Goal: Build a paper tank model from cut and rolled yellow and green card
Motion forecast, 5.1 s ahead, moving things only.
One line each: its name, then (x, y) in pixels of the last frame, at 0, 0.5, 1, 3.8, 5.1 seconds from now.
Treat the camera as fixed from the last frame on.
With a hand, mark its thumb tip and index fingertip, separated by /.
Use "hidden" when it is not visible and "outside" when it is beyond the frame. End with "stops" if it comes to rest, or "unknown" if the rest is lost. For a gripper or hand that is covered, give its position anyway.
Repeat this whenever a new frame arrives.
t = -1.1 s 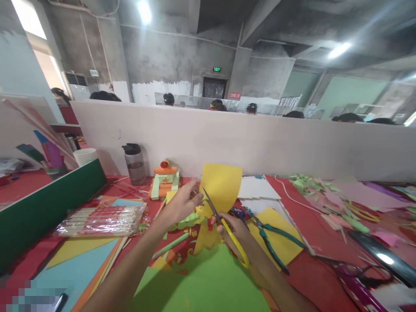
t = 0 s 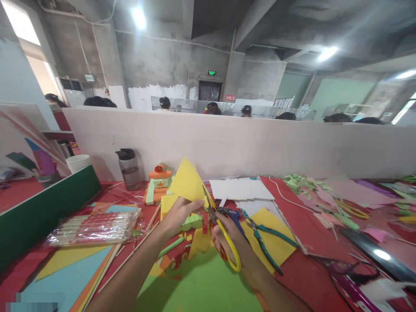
left hand: (204, 200)/(205, 203) (203, 201)/(204, 204) (203, 202)/(205, 205) outside/(200, 306) (204, 195)/(210, 199)

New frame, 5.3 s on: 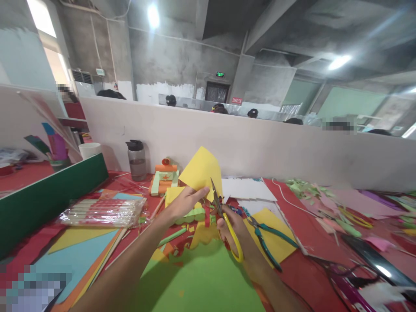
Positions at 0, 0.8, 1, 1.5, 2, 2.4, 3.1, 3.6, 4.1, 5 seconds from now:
scissors with yellow and red handles: (225, 218) (223, 221) (223, 220) (222, 220) (224, 222) (224, 225) (214, 231) (220, 225) (220, 227) (221, 223)
yellow card sheet with jagged cut edge: (202, 173) (201, 174) (199, 175) (209, 167) (196, 200) (190, 216) (208, 205) (214, 206) (206, 198) (213, 199)
left hand: (211, 187)/(212, 194) (207, 192)/(209, 197) (209, 196)/(211, 198) (200, 176)/(196, 183) (200, 180)/(196, 186) (200, 180)/(192, 190) (201, 189)/(196, 194) (206, 194)/(202, 200) (195, 177)/(191, 182) (205, 183)/(202, 185)
right hand: (215, 220)/(209, 212) (214, 221)/(209, 219) (213, 221)/(210, 218) (218, 223)/(209, 220) (222, 223)/(213, 225) (229, 230)/(210, 230) (206, 241)/(204, 235) (215, 225)/(206, 226) (219, 234)/(208, 231) (218, 220)/(205, 223)

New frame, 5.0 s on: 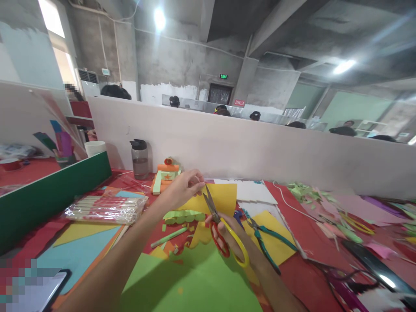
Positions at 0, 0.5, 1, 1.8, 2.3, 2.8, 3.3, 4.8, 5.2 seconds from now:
yellow card sheet with jagged cut edge: (214, 199) (217, 200) (209, 199) (208, 200) (208, 199) (208, 200) (206, 203) (217, 196) (217, 196)
left hand: (206, 183)/(203, 185) (208, 187)/(208, 186) (207, 187)/(204, 184) (206, 189)/(202, 184) (206, 188)/(202, 184) (207, 188)/(208, 187) (214, 188)/(210, 188) (212, 184)/(210, 183) (212, 184)/(211, 183)

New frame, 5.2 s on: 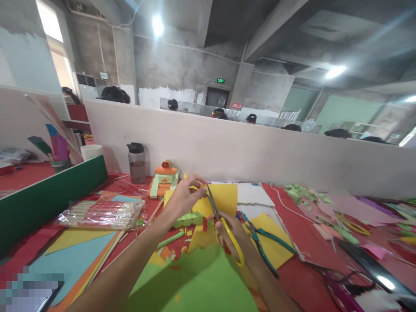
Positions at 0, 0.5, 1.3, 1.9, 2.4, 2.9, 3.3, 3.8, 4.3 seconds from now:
yellow card sheet with jagged cut edge: (214, 199) (214, 200) (214, 200) (214, 201) (214, 201) (214, 200) (210, 190) stops
left hand: (209, 187)/(208, 186) (209, 187)/(208, 186) (209, 187)/(207, 185) (209, 188)/(208, 185) (209, 188)/(208, 185) (210, 187)/(207, 184) (212, 190)/(208, 189) (211, 190)/(208, 196) (210, 189)/(207, 198)

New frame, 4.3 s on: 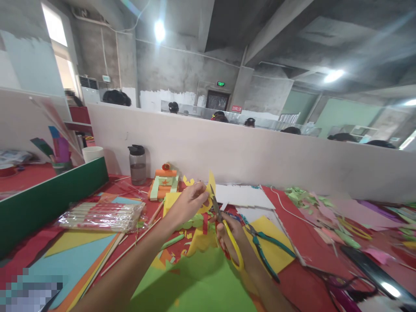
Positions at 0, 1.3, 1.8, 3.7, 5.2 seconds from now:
yellow card sheet with jagged cut edge: (209, 192) (224, 194) (228, 198) (219, 214) (204, 240)
left hand: (210, 192)/(207, 200) (211, 198)/(212, 205) (209, 196)/(205, 205) (209, 198)/(203, 208) (214, 215)/(210, 220)

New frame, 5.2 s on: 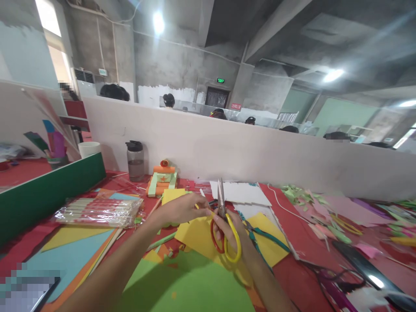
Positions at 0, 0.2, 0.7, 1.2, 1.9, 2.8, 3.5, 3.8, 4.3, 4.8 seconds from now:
small yellow card cutout: hidden (213, 210) (218, 207) (208, 187) (209, 189) stops
left hand: (212, 211)/(208, 216) (213, 215)/(208, 217) (215, 204)/(212, 211) (205, 187)/(202, 193) (209, 189)/(207, 196) (209, 191)/(207, 197) (210, 191)/(207, 197) (210, 194)/(207, 200) (211, 191)/(206, 201) (212, 193)/(209, 203)
right hand: (212, 213)/(214, 218) (215, 210)/(217, 216) (217, 209)/(219, 217) (211, 221)/(211, 219) (214, 215)/(209, 220) (212, 215)/(209, 219) (211, 215)/(213, 228) (213, 215)/(214, 230) (212, 216)/(212, 227) (215, 214)/(212, 224)

